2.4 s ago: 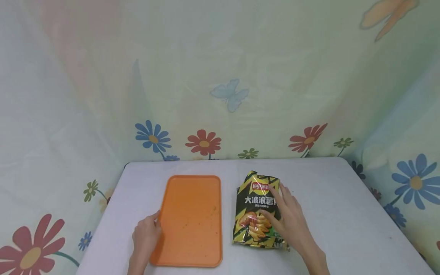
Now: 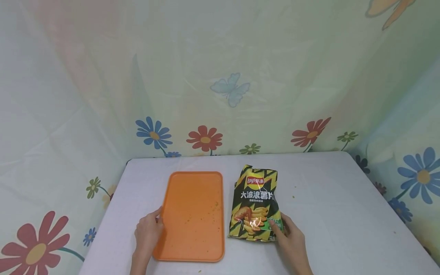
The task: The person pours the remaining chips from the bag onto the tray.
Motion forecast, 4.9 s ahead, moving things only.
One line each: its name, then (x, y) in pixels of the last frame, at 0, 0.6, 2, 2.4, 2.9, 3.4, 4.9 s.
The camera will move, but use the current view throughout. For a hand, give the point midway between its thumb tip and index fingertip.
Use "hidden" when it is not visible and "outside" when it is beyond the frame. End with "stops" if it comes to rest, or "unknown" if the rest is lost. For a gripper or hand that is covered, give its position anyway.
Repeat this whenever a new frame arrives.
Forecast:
black and yellow chip bag: (255, 204) (255, 205) (254, 202) (255, 202) (256, 196) (253, 191) (234, 184)
right hand: (284, 215) (287, 210) (272, 218) (273, 218) (275, 215) (274, 210) (258, 204)

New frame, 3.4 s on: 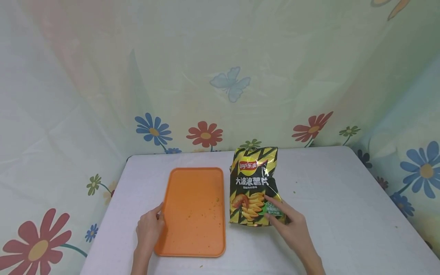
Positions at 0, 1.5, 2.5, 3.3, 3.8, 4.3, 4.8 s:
black and yellow chip bag: (254, 187) (234, 180) (220, 186) (215, 193) stops
right hand: (275, 206) (259, 200) (248, 201) (242, 204) stops

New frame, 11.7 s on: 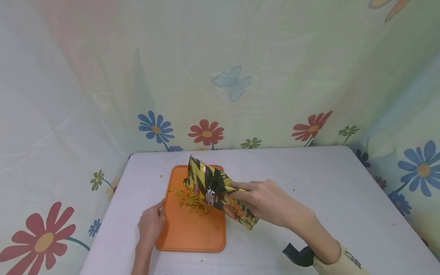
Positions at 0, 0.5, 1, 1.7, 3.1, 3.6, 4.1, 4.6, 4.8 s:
right hand: (245, 203) (246, 202) (245, 202) (246, 201) (243, 196) (245, 197) (246, 197) (247, 196) (249, 195)

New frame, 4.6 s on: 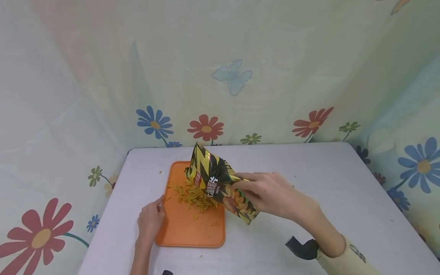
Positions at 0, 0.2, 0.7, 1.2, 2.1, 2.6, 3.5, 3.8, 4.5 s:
black and yellow chip bag: (221, 183) (223, 182) (235, 179) (254, 172) (300, 175) (291, 178) (278, 181) (274, 182) (261, 190)
right hand: (248, 192) (250, 192) (262, 192) (278, 187) (317, 192) (309, 195) (295, 204) (288, 205) (261, 214)

